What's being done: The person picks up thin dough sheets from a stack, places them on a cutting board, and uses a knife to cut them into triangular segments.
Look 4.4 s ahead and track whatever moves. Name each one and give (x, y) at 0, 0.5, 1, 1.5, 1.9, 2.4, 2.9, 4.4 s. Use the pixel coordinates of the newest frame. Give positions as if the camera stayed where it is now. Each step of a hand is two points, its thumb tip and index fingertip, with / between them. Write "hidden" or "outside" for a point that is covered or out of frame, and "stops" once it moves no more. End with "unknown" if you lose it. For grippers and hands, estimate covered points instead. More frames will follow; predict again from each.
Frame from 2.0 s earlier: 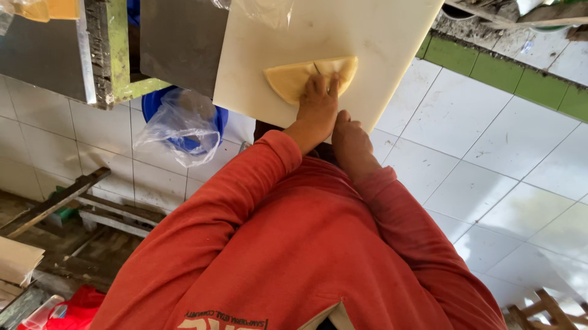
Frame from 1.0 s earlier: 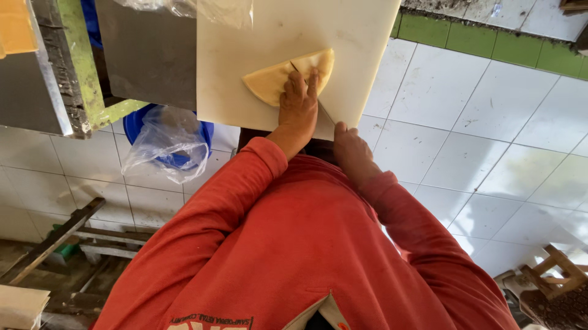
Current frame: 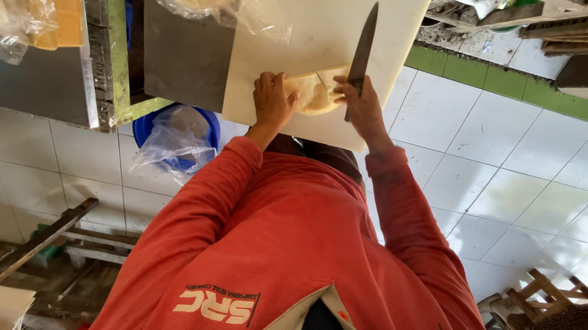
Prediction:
kitchen knife: (362, 55) (361, 50) (359, 49) (359, 51) (320, 68) (300, 105) (302, 108) (294, 91)
stack of dough sheets cut into a wedge: (306, 93) (308, 90) (305, 96) (286, 91) (289, 89) (287, 99) (284, 97) (281, 92)
triangular dough wedge: hidden hidden (327, 76) (333, 74) (361, 72) stops
left hand: (297, 95)/(284, 75) (297, 90)/(287, 74) (296, 97)/(287, 86) (274, 97)/(261, 92) (271, 94)/(258, 86) (285, 94)/(288, 77) (276, 81)/(277, 68) (294, 121)/(305, 88)
right hand: (348, 86)/(346, 83) (347, 71)/(340, 69) (344, 73)/(339, 72) (343, 74)/(341, 72) (318, 101)/(325, 92) (299, 126)/(306, 119) (300, 125)/(310, 127) (302, 129)/(309, 126)

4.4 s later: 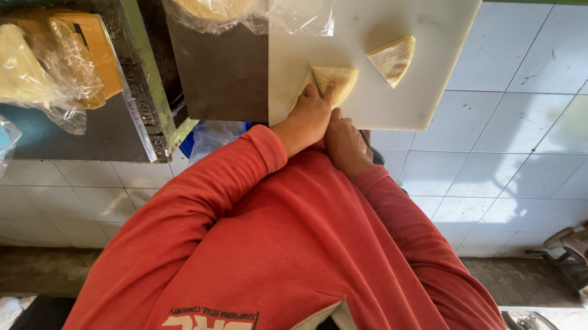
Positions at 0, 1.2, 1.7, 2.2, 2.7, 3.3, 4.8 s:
kitchen knife: (319, 86) (332, 112) (331, 109) (329, 108) (327, 106) (333, 115) (366, 4)
stack of dough sheets cut into a wedge: (305, 90) (319, 108) (318, 106) (314, 104) (315, 104) (317, 103) (308, 86)
left hand: (322, 118)/(330, 82) (321, 98)/(336, 84) (313, 96)/(335, 85) (312, 92)/(333, 79) (310, 94)/(334, 82) (309, 90)/(334, 77) (307, 93)/(290, 87)
right hand: (330, 126)/(338, 122) (336, 128)/(343, 127) (334, 125)/(340, 123) (332, 127)/(340, 124) (333, 124)/(339, 122) (337, 134)/(344, 132) (380, 24)/(382, 0)

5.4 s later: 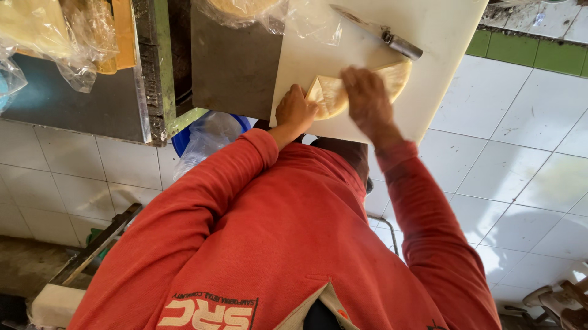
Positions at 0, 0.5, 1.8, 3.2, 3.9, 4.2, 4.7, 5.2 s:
kitchen knife: (380, 33) (380, 33) (333, 104) (323, 102) (364, 112) (371, 51) (369, 46) (369, 46)
stack of dough sheets cut into a wedge: (315, 97) (311, 104) (317, 105) (312, 110) (312, 104) stops
left hand: (315, 106)/(303, 96) (311, 104)/(307, 98) (315, 96)/(318, 85) (312, 98)/(317, 85) (308, 107)/(296, 89) (307, 116)/(291, 104) (307, 111)/(293, 102) (309, 108)/(294, 99)
right hand: (355, 88)/(347, 69) (345, 111)/(331, 92) (335, 135)/(342, 108) (325, 137)/(328, 103) (371, 147)/(375, 123) (397, 67)/(379, 46) (336, 104)/(331, 92) (328, 108)/(323, 96)

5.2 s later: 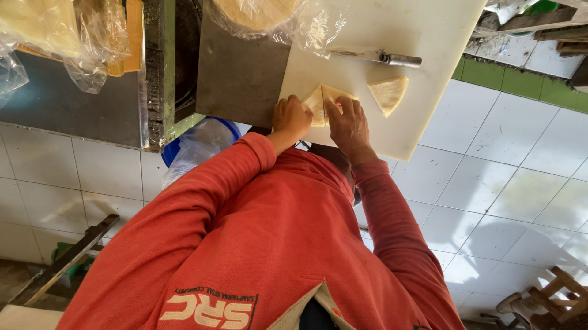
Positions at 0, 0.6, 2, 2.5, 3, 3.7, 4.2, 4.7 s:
stack of dough sheets cut into a wedge: (314, 107) (315, 107) (333, 106) stops
left hand: (311, 113)/(296, 104) (311, 113)/(302, 107) (325, 100)/(319, 86) (324, 92)/(318, 79) (316, 98)/(305, 91) (289, 97)/(281, 90) (288, 96)/(281, 90) (319, 97)/(311, 85)
right hand: (331, 113)/(326, 102) (329, 112)/(327, 102) (339, 113)/(341, 109) (340, 101)/(350, 104) (389, 92)/(406, 91) (391, 93)/(401, 92) stops

